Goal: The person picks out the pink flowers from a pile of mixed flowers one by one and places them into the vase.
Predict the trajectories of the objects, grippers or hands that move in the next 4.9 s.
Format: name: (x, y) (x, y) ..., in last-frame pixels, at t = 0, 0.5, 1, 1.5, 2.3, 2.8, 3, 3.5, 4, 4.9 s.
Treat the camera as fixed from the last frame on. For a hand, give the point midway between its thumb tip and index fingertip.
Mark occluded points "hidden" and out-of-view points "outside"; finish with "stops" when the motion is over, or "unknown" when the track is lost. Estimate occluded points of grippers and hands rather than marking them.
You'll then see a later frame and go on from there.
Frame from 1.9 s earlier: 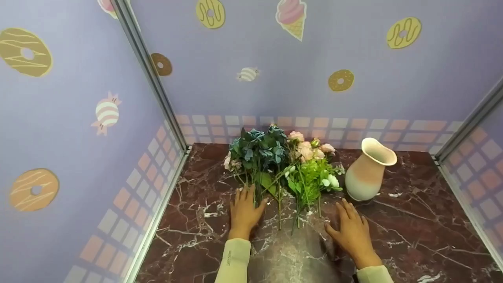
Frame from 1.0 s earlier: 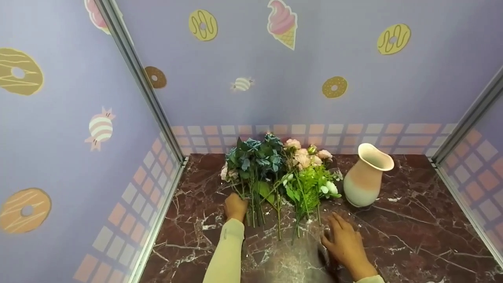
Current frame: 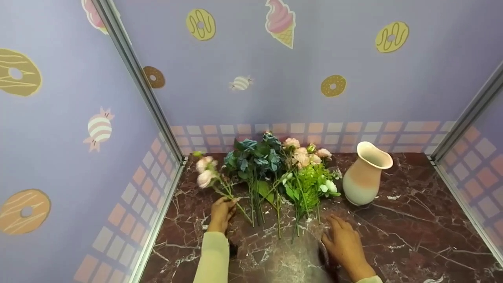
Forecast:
pink rose stem with bud: (210, 176) (187, 179) (206, 179) (216, 165) (232, 173) (255, 173) (254, 174) (261, 175) (303, 125) (334, 120)
left hand: (233, 195) (224, 186) (227, 186) (222, 186) (255, 190) (278, 194) (277, 192) (280, 193) (277, 199) (277, 202)
right hand: (323, 222) (321, 221) (320, 222) (322, 226) (298, 209) (284, 203) (283, 203) (291, 198) (338, 145) (358, 144)

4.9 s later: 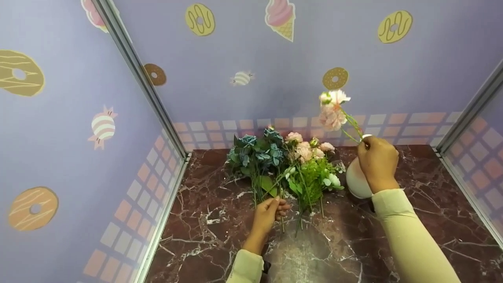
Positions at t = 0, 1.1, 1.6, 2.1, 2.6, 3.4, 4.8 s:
pink rose stem with bud: (336, 113) (337, 112) (336, 112) (354, 113) (373, 135) stops
teal hydrangea bunch: (256, 155) (256, 155) (256, 155) (256, 155) (256, 155) (256, 156) (213, 168)
left hand: (280, 197) (277, 199) (271, 200) (273, 201) (267, 191) (252, 185) (248, 173)
right hand: (360, 137) (348, 162) (350, 142) (359, 147) (334, 196) (320, 222) (322, 234)

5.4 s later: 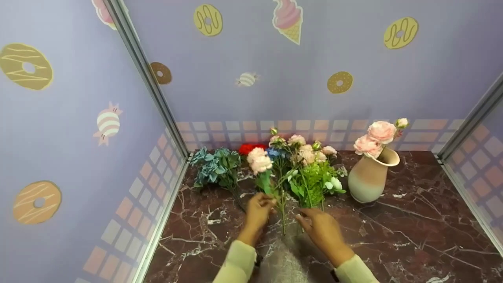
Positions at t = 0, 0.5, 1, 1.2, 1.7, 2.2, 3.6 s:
peach-pink rose stem with leaves: (260, 163) (274, 169) (288, 166) (304, 152) (345, 118) (365, 118) (381, 142)
left hand: (272, 196) (287, 195) (297, 199) (293, 199) (292, 204) (288, 204) unknown
right hand: (295, 212) (294, 212) (300, 206) (318, 185) (366, 140) (368, 143) (329, 220)

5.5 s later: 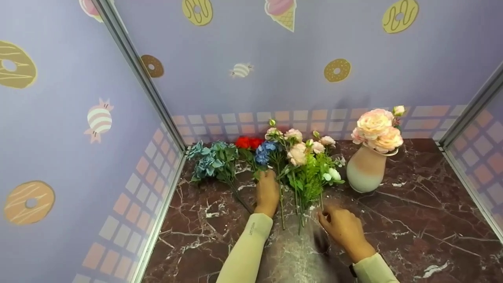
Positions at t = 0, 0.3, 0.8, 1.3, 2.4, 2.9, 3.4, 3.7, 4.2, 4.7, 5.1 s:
pink rose stem with green bud: (289, 141) (290, 141) (291, 134) (289, 136) (290, 135) (289, 139) (298, 139) (293, 140) (290, 140) (302, 144) (305, 151)
left hand: (275, 174) (295, 175) (287, 165) (287, 165) (291, 165) (295, 167) (294, 165) (291, 156) (298, 164) (303, 170) (311, 176)
right hand: (317, 211) (316, 215) (317, 218) (320, 219) (318, 222) (297, 200) (303, 200) (304, 204) (308, 194) (304, 187) (314, 182)

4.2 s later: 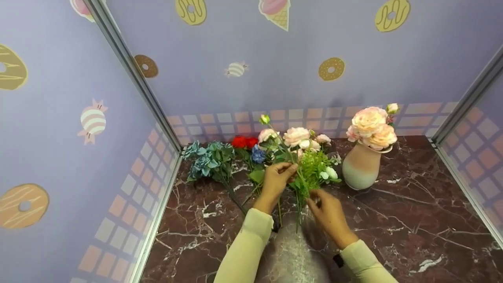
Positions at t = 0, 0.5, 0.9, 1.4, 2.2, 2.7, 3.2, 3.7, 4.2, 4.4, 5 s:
pink rose stem with green bud: (286, 139) (298, 143) (301, 149) (301, 134) (327, 120) (340, 108) (351, 124) (357, 134) (349, 130) (351, 128) (351, 125)
left hand: (295, 162) (300, 168) (308, 174) (304, 179) (302, 181) (300, 181) (299, 182) (293, 183) (290, 183) (289, 184) (263, 173)
right hand: (304, 193) (300, 186) (310, 180) (339, 142) (357, 134) (360, 130) (370, 139) (363, 151) (359, 136) (357, 136) (344, 169)

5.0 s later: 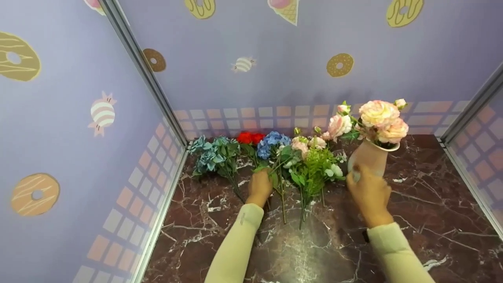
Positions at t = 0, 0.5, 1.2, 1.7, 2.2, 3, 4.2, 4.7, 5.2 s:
pale pink rose stem with bud: (300, 146) (300, 146) (294, 142) (276, 148) (303, 151) (388, 127) (362, 140) (361, 132) (362, 135)
left hand: (268, 169) (272, 167) (271, 161) (290, 174) (311, 178) (313, 185) (309, 190) stops
right hand: (349, 167) (327, 189) (317, 198) (309, 187) (310, 183) (381, 150) (367, 141) (367, 137) (373, 140)

